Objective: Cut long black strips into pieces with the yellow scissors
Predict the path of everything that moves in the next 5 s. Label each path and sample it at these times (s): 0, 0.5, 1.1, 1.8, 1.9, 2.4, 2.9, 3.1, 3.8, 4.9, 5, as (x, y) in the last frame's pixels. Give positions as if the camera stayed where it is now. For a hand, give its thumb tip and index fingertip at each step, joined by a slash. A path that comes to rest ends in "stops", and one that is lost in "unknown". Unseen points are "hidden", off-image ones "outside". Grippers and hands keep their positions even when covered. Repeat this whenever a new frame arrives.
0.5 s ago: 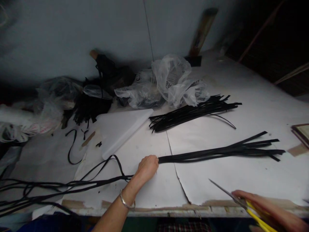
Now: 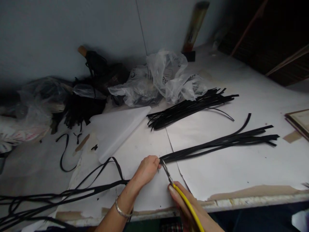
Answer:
yellow-handled scissors: hidden (174, 187) (173, 184) (173, 183) (173, 182) (173, 180) (171, 178) (171, 179) (171, 180) (171, 183) (172, 183)

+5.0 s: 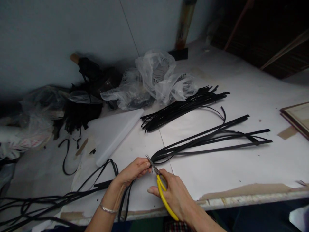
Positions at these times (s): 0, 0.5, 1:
yellow-handled scissors: (161, 184) (206, 192) (244, 173)
bundle of long black strips: (169, 153) (97, 192) hidden
left hand: (153, 163)/(150, 171) (144, 164)/(139, 174) (170, 169)/(168, 181)
right hand: (150, 189)/(157, 179) (208, 203)/(195, 179) (242, 154)/(223, 134)

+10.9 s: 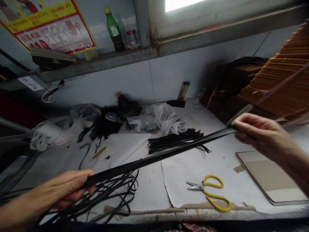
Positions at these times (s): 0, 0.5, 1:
bundle of long black strips: (145, 162) (177, 175) (174, 171)
right hand: (232, 125)/(235, 128) (222, 159)/(226, 164) (221, 163)/(224, 166)

